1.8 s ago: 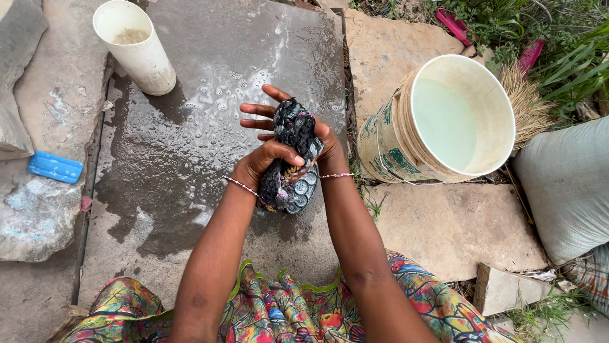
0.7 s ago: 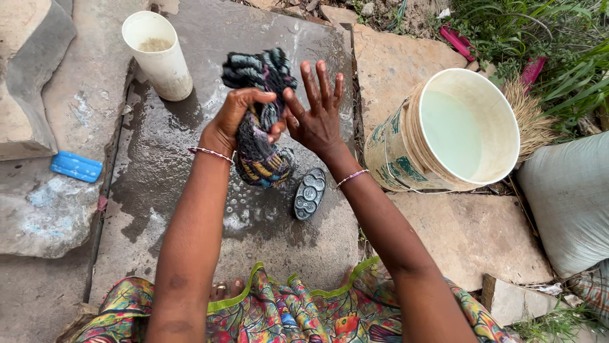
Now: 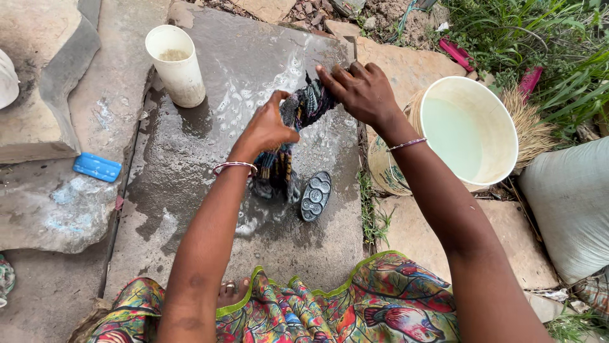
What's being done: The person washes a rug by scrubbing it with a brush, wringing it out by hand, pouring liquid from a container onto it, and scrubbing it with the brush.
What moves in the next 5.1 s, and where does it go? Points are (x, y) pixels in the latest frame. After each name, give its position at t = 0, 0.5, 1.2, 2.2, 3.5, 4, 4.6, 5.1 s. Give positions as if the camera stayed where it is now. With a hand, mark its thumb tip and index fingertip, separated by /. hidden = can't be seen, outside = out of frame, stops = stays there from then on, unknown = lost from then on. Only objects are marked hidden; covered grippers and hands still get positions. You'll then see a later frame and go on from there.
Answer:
striped woven rug: (290, 124) (290, 91) (276, 108) (290, 99) (310, 114) (317, 124) (302, 121) (292, 122)
left hand: (290, 139)/(283, 99) (269, 94)/(271, 67) (290, 94)/(300, 110) (268, 118)/(267, 88) (322, 103)/(330, 132) (311, 122)/(309, 151) (257, 109)/(260, 81) (279, 99)/(260, 90)
right hand: (333, 88)/(318, 67) (319, 118)/(306, 84) (304, 115)/(287, 88) (330, 128)/(330, 113) (304, 113)/(339, 72) (358, 83)/(360, 72) (316, 146)/(328, 137) (300, 156)/(290, 139)

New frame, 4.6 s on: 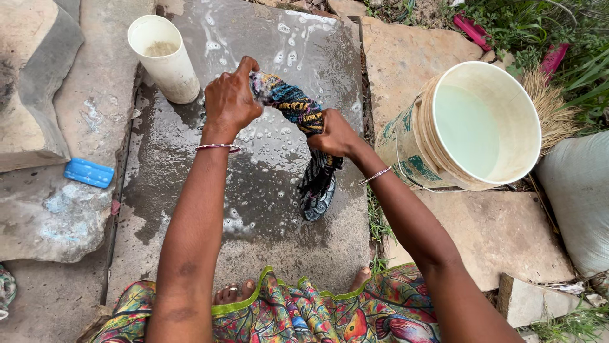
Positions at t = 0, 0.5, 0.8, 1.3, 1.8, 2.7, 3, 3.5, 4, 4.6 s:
striped woven rug: (300, 112) (288, 114) (268, 126) (268, 121) (271, 77) (131, 140) (145, 102) (217, 125) (216, 133) (217, 137)
left hand: (250, 101)/(253, 70) (273, 90)/(252, 81) (252, 97)/(254, 89) (244, 95)/(264, 92) (251, 83)/(253, 71) (87, 100)/(76, 89) (120, 93)/(95, 85) (228, 155)/(209, 133) (229, 152)/(209, 140) (236, 161)/(214, 143)
right hand: (315, 138)/(327, 128) (298, 150)/(287, 132) (275, 160)/(270, 139) (275, 155)/(268, 136) (296, 112)/(299, 100) (207, 173)/(204, 148) (256, 119)/(270, 99) (270, 189)/(259, 167) (277, 138)/(270, 112) (231, 104)/(228, 85)

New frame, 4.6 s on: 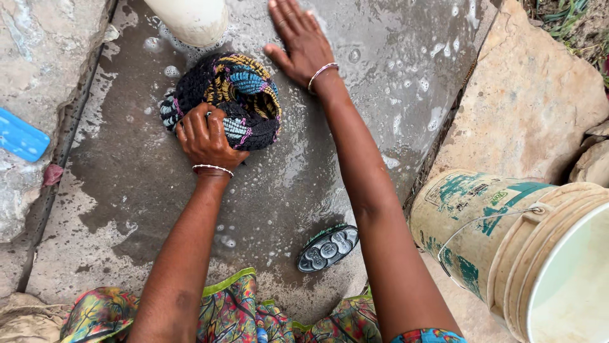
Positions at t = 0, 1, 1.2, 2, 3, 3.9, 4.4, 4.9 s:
striped woven rug: (226, 98) (224, 103) (226, 100) (219, 112) (446, 309) (515, 85) (346, 109) (363, 84)
left hand: (243, 139)/(218, 114) (239, 136)/(217, 117) (244, 132)/(218, 119) (239, 139)/(214, 109) (401, 202)/(369, 156) unknown
right hand: (266, 46)/(272, 2) (362, 95)/(406, 119) (386, 40)/(431, 59) (303, 115)/(343, 85) outside outside (366, 182)/(367, 165) (368, 157)/(397, 140)

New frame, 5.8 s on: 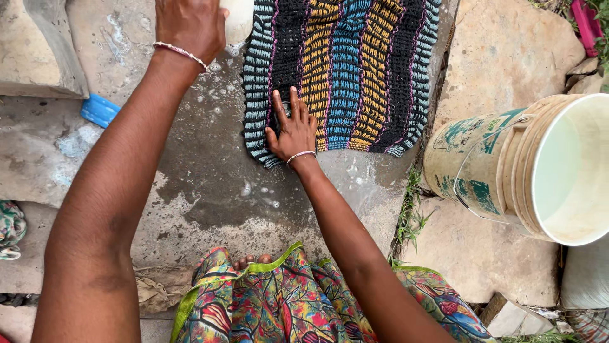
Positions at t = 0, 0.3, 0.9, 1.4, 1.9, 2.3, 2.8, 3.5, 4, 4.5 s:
oval dark scrub brush: hidden hidden hidden hidden hidden hidden (276, 125) (267, 133) (294, 126) (370, 110)
tall white plastic container: (231, 14) (212, 60) (203, 181) (193, 170) (203, 41) (194, 56) stops
left hand: (221, 20)/(213, 1) (224, 40)/(214, 32) (273, 177)/(274, 165) (273, 168)/(306, 127) (226, 37)/(205, 28) (256, 96)/(249, 89) (266, 194)/(268, 156) (263, 194)/(261, 167) (265, 188)/(270, 156) (266, 187)/(271, 159)
right hand: (268, 130)/(275, 88) (273, 133)/(279, 92) (276, 129)/(276, 94) (261, 143)/(276, 98) (275, 141)/(276, 95) (277, 143)/(278, 95) (266, 140)/(270, 120) (262, 149)/(263, 128) (289, 139)/(294, 119) (364, 117)/(379, 99)

